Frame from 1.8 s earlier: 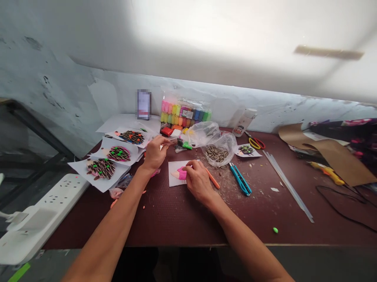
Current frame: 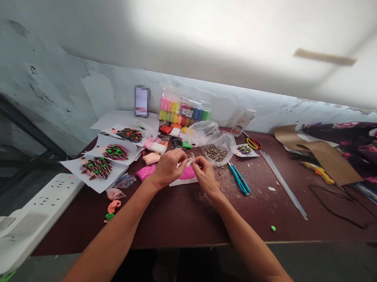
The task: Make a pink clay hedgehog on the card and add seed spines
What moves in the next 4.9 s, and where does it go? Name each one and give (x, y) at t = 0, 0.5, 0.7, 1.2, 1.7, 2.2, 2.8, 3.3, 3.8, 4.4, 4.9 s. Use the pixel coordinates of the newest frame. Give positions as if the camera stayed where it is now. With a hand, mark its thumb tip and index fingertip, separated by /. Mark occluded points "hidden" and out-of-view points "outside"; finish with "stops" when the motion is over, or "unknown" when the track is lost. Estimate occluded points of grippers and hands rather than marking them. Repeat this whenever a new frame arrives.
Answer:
small clear bag of brown clay: (188, 161) (186, 160) (184, 159) (182, 166) (181, 168) (181, 169) (182, 170) (183, 170) (180, 165) (182, 168) (181, 168)
left hand: (187, 159)/(186, 164) (186, 166)/(191, 150) (186, 158)/(185, 148) (190, 162)/(187, 162) (187, 163)/(185, 165) (185, 165)/(184, 166) (192, 166)/(186, 167) (190, 166)/(186, 167) (187, 159)/(184, 159) (188, 163)/(186, 166) (192, 163)/(186, 164)
right hand: (192, 163)/(193, 167) (196, 166)/(194, 166) (191, 163)/(192, 161) (190, 164)/(187, 162) (188, 166)/(184, 164) (185, 168)/(181, 167) (189, 167)/(186, 168) (189, 166)/(187, 168) (189, 164)/(191, 167) (187, 165)/(184, 164) (189, 165)/(185, 165)

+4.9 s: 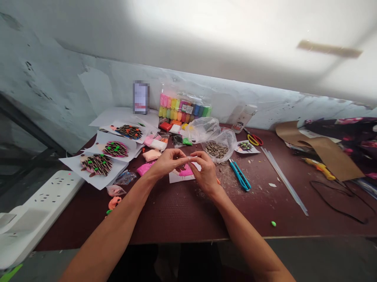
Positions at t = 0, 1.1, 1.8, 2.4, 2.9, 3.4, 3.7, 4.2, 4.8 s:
small clear bag of brown clay: (181, 164) (168, 150) (162, 146) (148, 149) stops
left hand: (193, 159)/(187, 161) (170, 148)/(174, 142) (164, 145)/(167, 140) (182, 150)/(182, 156) (188, 160)/(183, 160) (183, 150)/(180, 155) (185, 158)/(183, 156) (189, 153)/(185, 163) (182, 151)/(178, 158)
right hand: (189, 161)/(186, 161) (192, 159)/(191, 161) (191, 157)/(192, 167) (186, 162)/(188, 163) (186, 163)/(191, 164) (181, 167)/(183, 172) (186, 163)/(185, 165) (187, 162)/(188, 162) (186, 164)/(184, 167)

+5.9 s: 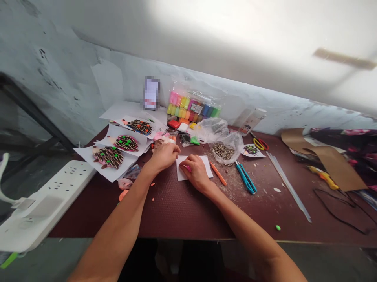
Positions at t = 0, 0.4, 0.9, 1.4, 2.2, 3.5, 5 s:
small clear bag of black clay: (185, 139) (185, 139) (185, 139) (185, 139) (185, 139) (183, 138) (193, 152)
left hand: (175, 153)/(180, 155) (174, 155)/(179, 157) (175, 155)/(179, 156) (175, 156)/(178, 157) (174, 155)/(178, 157) (186, 151)/(188, 152) (192, 156)/(200, 152)
right hand: (180, 166)/(179, 168) (180, 165)/(178, 167) (182, 165)/(177, 165) (184, 169)/(176, 168) (185, 170)/(176, 166) (199, 162)/(193, 160) (208, 150)/(199, 153)

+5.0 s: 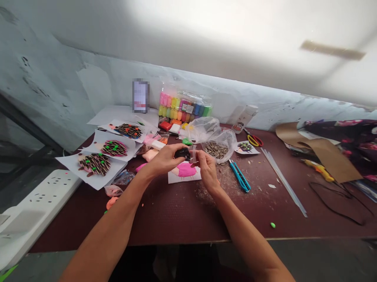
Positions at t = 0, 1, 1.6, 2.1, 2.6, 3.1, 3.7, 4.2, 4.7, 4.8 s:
small clear bag of black clay: (184, 153) (182, 154) (180, 156) (180, 156) (181, 159) (182, 161) (182, 160) (175, 145) (173, 142) (173, 142)
left hand: (183, 158)/(191, 152) (187, 157)/(190, 155) (185, 154)/(187, 153) (183, 157)/(187, 154) (186, 157)/(187, 155) (186, 158)/(187, 158) (187, 160)/(188, 158) (171, 148)/(177, 140) (190, 155)/(188, 163) (194, 159)/(190, 165)
right hand: (198, 150)/(189, 154) (189, 157)/(190, 161) (188, 159)/(187, 157) (187, 160)/(185, 156) (187, 160)/(185, 162) (187, 161)/(185, 164) (189, 160)/(187, 161) (190, 158)/(187, 155) stops

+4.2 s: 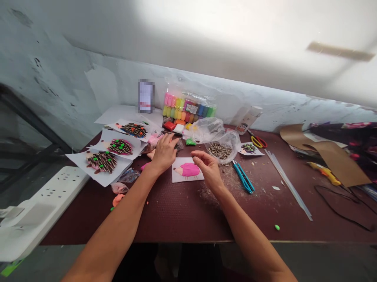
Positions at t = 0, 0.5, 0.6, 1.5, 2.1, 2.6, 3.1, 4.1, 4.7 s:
left hand: (175, 148)/(180, 140) (194, 155)/(192, 162) (197, 159)/(194, 165) (186, 151)/(179, 155) (186, 150)/(179, 156) (185, 156)/(185, 155) (189, 159)/(189, 155) (178, 153)/(181, 153) (175, 156)/(179, 156)
right hand: (193, 158)/(190, 155) (192, 158)/(190, 156) (191, 159)/(190, 157) (186, 162)/(190, 168) (180, 183)/(176, 188) (188, 162)/(186, 162) (188, 161)/(186, 160) (186, 165)/(183, 167) (183, 168)/(178, 168)

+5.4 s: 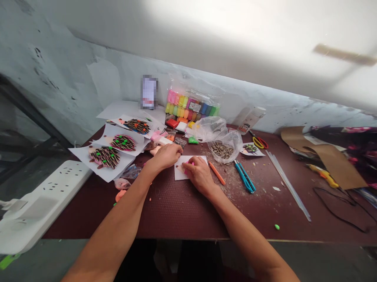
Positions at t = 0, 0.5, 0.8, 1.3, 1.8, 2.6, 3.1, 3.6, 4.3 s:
left hand: (178, 154)/(182, 155) (178, 154)/(182, 155) (178, 153)/(182, 155) (178, 154)/(180, 154) (177, 153)/(181, 153) (182, 160)/(184, 163) (173, 145)/(175, 144) (177, 155)/(182, 155) (175, 156)/(182, 157)
right hand: (185, 167)/(180, 168) (191, 166)/(183, 165) (190, 167)/(181, 167) (191, 167)/(182, 167) (195, 165)/(185, 161) (198, 163)/(189, 161) (201, 161)/(193, 157) (190, 162)/(186, 162) (183, 159)/(183, 161)

